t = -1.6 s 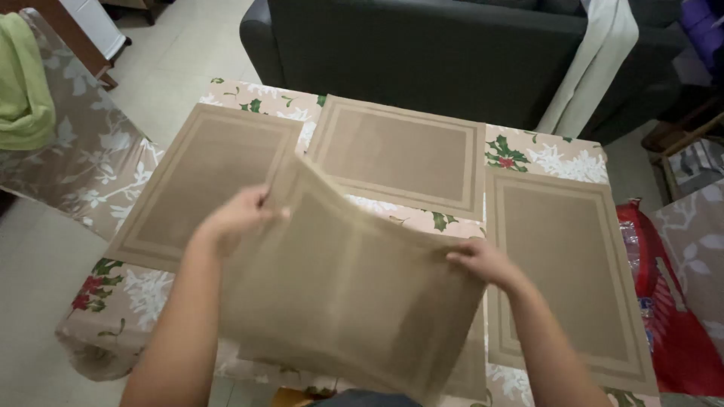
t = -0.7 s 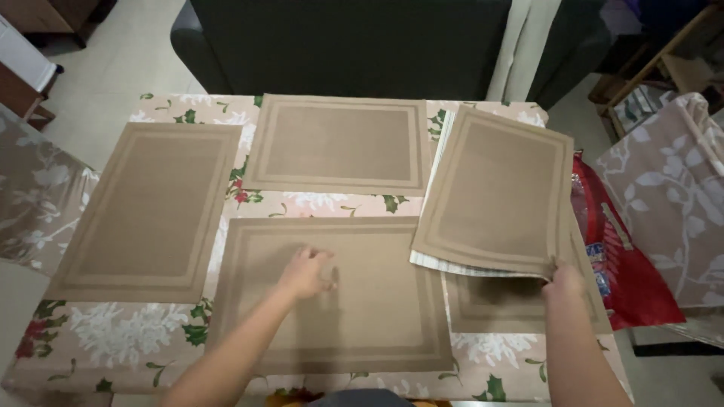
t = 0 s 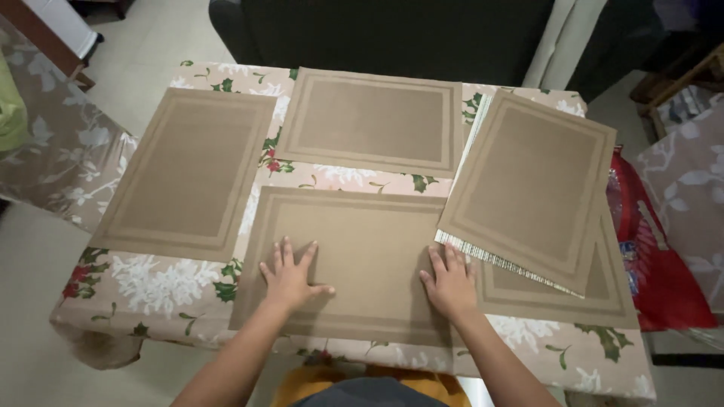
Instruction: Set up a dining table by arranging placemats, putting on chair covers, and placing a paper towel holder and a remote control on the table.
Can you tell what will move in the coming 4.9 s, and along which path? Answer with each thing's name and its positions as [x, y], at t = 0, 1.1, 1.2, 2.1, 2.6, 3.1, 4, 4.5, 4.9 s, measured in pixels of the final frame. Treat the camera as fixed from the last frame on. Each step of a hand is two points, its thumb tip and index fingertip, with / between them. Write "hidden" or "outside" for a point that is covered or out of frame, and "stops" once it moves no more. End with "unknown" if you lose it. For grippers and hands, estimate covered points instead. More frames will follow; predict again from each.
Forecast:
tan bordered placemat: [529, 187] [529, 187] [529, 187] [529, 187] [531, 228] [550, 234] outside outside outside
striped woven placemat: [492, 256] [492, 256] [492, 256] [492, 256] [492, 256] [443, 291] [123, 307] [142, 309] [156, 311]
tan placemat with darker border: [351, 263] [347, 274] [347, 287] [244, 309] stops
left hand: [332, 295]/[313, 243] [334, 308]/[315, 260] [333, 321]/[314, 273] [380, 288]/[375, 264] [401, 247]/[392, 248] [409, 217]/[410, 209] [26, 267]/[22, 253] [22, 295]/[20, 287] [29, 302]/[21, 296]
right hand: [421, 273]/[432, 246] [427, 292]/[437, 265] [428, 306]/[437, 278] [525, 299]/[555, 300] [519, 301]/[551, 300] [536, 273]/[552, 271] [156, 251]/[167, 240] [155, 263]/[175, 244] [159, 251]/[176, 243]

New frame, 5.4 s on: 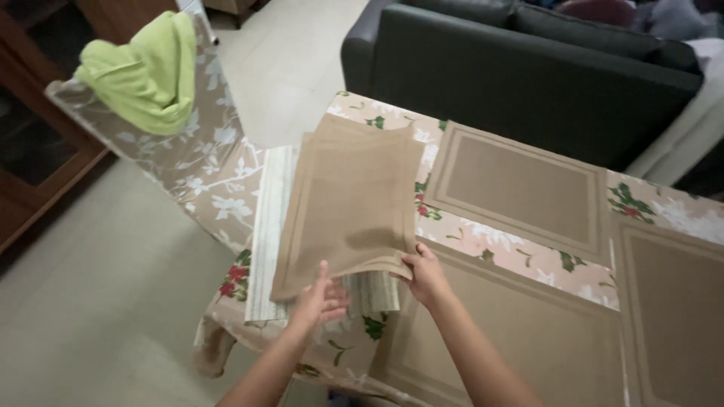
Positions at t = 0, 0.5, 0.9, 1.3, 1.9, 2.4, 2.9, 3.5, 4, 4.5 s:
tan bordered placemat: [351, 209] [454, 210] [495, 225] [487, 249] [497, 249] [495, 253] [489, 265] [486, 271] [486, 280] [490, 293]
left hand: [322, 265]/[341, 288] [427, 241]/[401, 186] [423, 215]/[422, 190] [396, 239]/[395, 219] [413, 234]/[412, 211] [415, 231]/[409, 212] [412, 227]/[405, 211] [408, 224]/[408, 218] [406, 233]/[405, 226] [408, 250]/[400, 246]
right hand: [404, 253]/[402, 240] [479, 260]/[489, 240] [616, 297]/[586, 287] [601, 315]/[602, 319] [590, 318]/[612, 314] [587, 300]/[608, 305] [587, 274]/[598, 275] [583, 268]/[595, 273] [584, 274]/[595, 277] [583, 289]/[594, 293]

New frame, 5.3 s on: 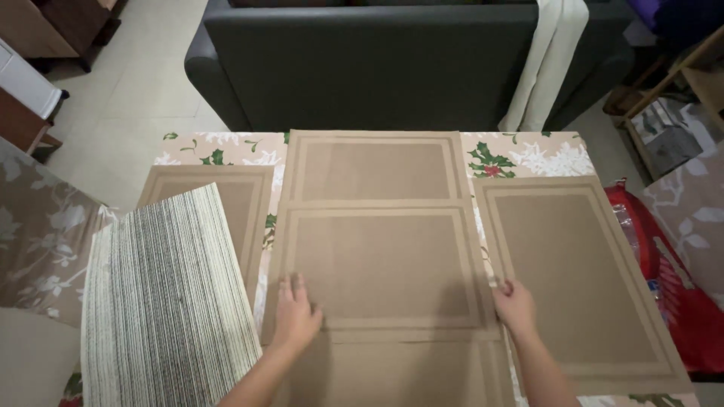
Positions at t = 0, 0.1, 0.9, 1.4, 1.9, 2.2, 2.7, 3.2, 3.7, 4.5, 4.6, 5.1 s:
tan bordered placemat: [378, 268] [389, 285] [403, 252] [403, 214] [396, 204] [393, 200] stops
left hand: [318, 308]/[297, 275] [315, 324]/[293, 294] [301, 279]/[299, 268] [293, 236]/[295, 231] [289, 236]/[291, 219] [301, 248]/[294, 230] [319, 254]/[292, 222] [315, 256]/[289, 226] [310, 250]/[288, 223] [310, 251]/[287, 223] [309, 252]/[287, 224] [216, 257]/[185, 241]
right hand: [493, 293]/[503, 285] [509, 320]/[515, 319] [509, 288]/[508, 287] [506, 256]/[508, 254] [499, 249]/[505, 240] [478, 249]/[494, 236] [437, 260]/[458, 236] [436, 260]/[457, 236] [434, 259]/[456, 236] [433, 259]/[457, 237] [435, 260]/[457, 238] [397, 254]/[413, 234]

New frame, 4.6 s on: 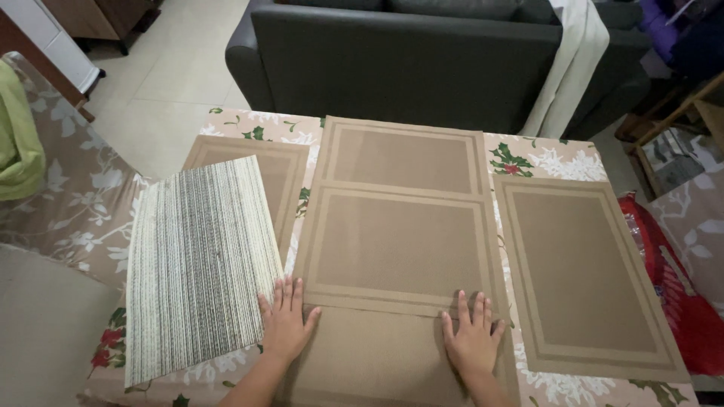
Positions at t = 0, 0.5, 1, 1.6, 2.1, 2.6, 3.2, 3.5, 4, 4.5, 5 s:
striped woven placemat: [201, 265] [201, 265] [201, 265] [206, 266] [222, 271] [212, 279] [154, 337] [119, 383] outside [42, 361] [77, 261]
left hand: [317, 309]/[296, 279] [221, 312]/[191, 294] [147, 330]/[102, 328] [144, 329]/[110, 320] [145, 312]/[126, 312] [113, 339]/[98, 318] outside outside outside outside outside
right hand: [444, 316]/[464, 293] [408, 307]/[422, 286] [272, 329]/[284, 298] [260, 307]/[276, 288] [270, 296]/[290, 286] [270, 301]/[280, 286] [217, 367]/[210, 325] outside/[164, 374] outside outside/[43, 371] [56, 294]/[77, 260]

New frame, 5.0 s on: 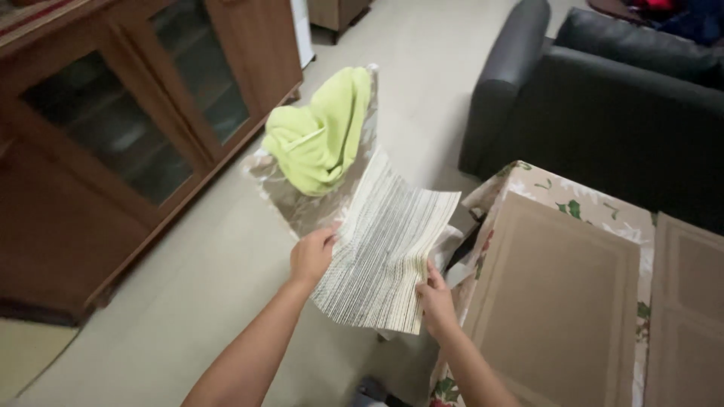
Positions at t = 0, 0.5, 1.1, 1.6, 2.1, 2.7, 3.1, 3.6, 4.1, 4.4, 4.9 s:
striped woven placemat: [385, 249] [388, 238] [391, 205] stops
left hand: [335, 237]/[338, 223] [351, 240]/[352, 229] [440, 247]/[451, 250] outside outside outside outside outside unknown
right hand: [418, 284]/[424, 258] [423, 286]/[426, 283] [483, 311]/[476, 298] outside outside outside outside unknown

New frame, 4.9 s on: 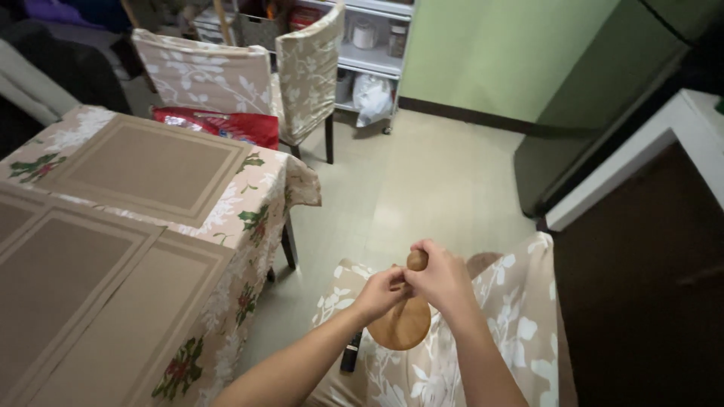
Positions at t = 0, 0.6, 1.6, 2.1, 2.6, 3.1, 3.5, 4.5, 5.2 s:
wooden paper towel holder: [402, 308] [275, 211] [113, 198] [64, 162] [21, 123] outside outside outside outside
left hand: [415, 291]/[417, 277] [245, 166]/[246, 154] outside outside outside [0, 172]/outside [33, 188]/[7, 172] [37, 196]/[24, 184] [36, 194]/[19, 178]
right hand: [408, 269]/[415, 249] [251, 191]/[251, 157] [16, 155]/[14, 146] outside outside outside outside outside outside

